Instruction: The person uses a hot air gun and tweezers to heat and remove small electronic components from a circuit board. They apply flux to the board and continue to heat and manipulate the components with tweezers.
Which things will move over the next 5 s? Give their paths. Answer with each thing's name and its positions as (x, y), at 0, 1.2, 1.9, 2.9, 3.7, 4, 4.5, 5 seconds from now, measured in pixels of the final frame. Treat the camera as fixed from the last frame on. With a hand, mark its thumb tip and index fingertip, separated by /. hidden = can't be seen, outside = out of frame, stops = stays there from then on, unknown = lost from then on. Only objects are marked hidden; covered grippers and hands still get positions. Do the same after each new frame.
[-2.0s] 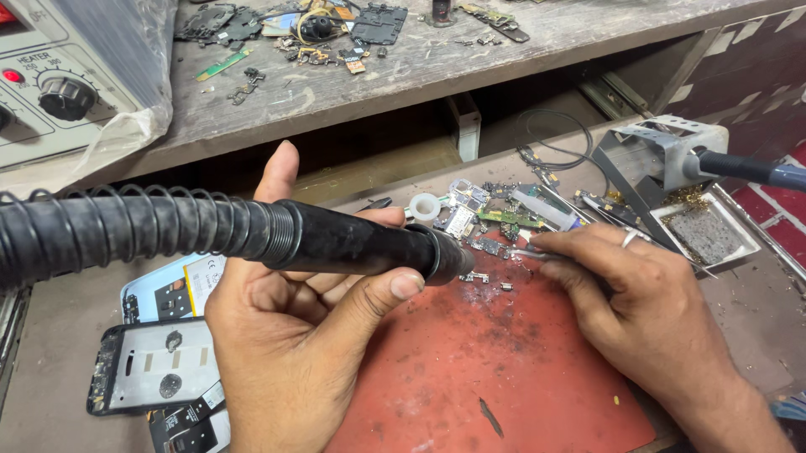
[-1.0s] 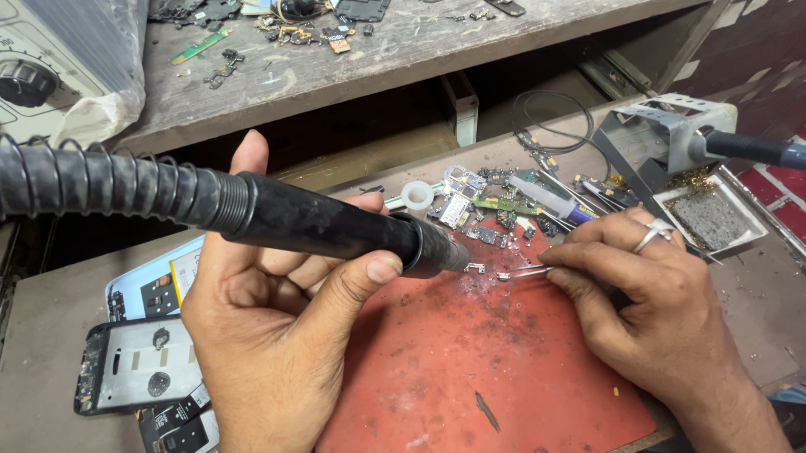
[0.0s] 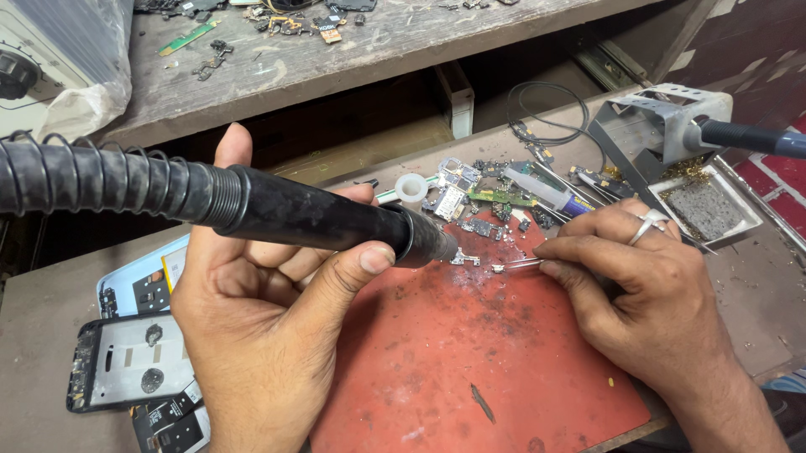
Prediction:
metal tweezers: (529, 262) (526, 257) (524, 257) (526, 257) (529, 246) (511, 248) (502, 254) (498, 256)
small silver charging port connector: (497, 268) (497, 268) (497, 268) (497, 268) (496, 248) (480, 249) (473, 257) (471, 257)
right hand: (553, 266)/(548, 251) (544, 262)/(546, 245) (545, 262)/(544, 246) (547, 258)/(543, 246) (547, 246)/(546, 231) (534, 255)/(532, 241) (520, 259)/(520, 247) (515, 264)/(515, 252)

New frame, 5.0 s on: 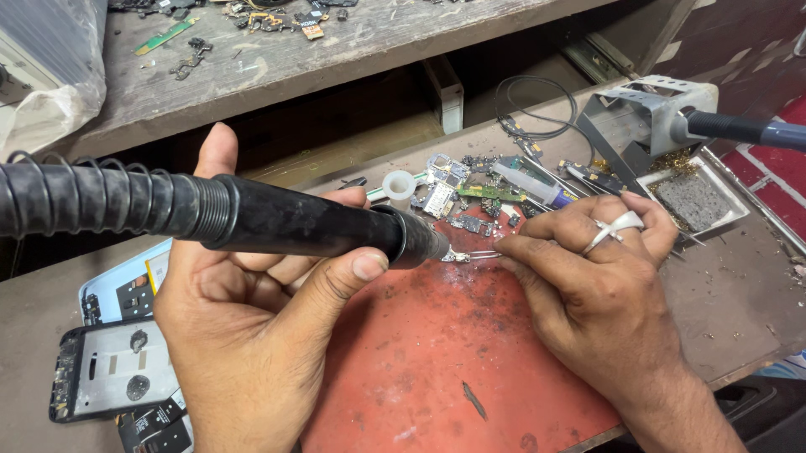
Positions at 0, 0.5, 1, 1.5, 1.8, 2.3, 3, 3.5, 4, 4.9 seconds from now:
black hot air gun: (302, 224) (303, 224) (306, 224) (303, 223) (304, 225) (309, 228) (316, 231) (327, 234) (333, 235) (323, 234)
left hand: (363, 251)/(219, 134) (367, 251)/(219, 134) (367, 251)/(220, 135) (365, 250)/(218, 135) (365, 250)/(218, 135) (373, 253)/(225, 135) (383, 259)/(232, 136) (392, 262)/(244, 136) stops

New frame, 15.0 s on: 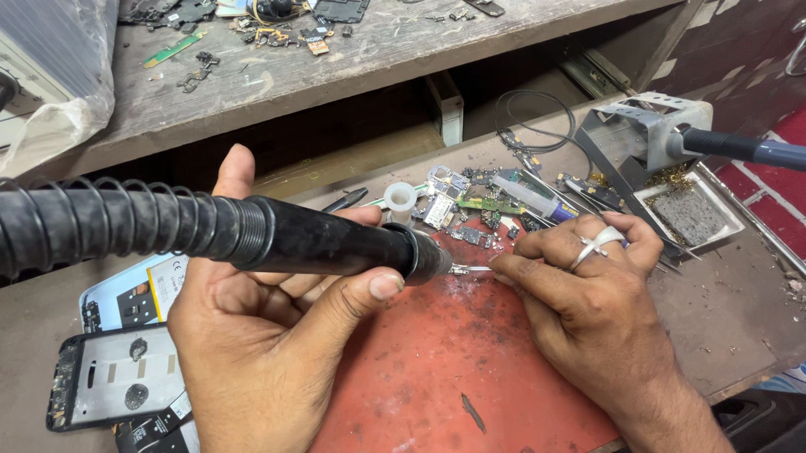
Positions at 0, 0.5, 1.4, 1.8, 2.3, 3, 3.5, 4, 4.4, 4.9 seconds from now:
black hot air gun: (325, 243) (327, 243) (321, 241) (321, 240) (323, 240) (328, 243) (320, 244) (313, 239) (310, 234) (306, 234)

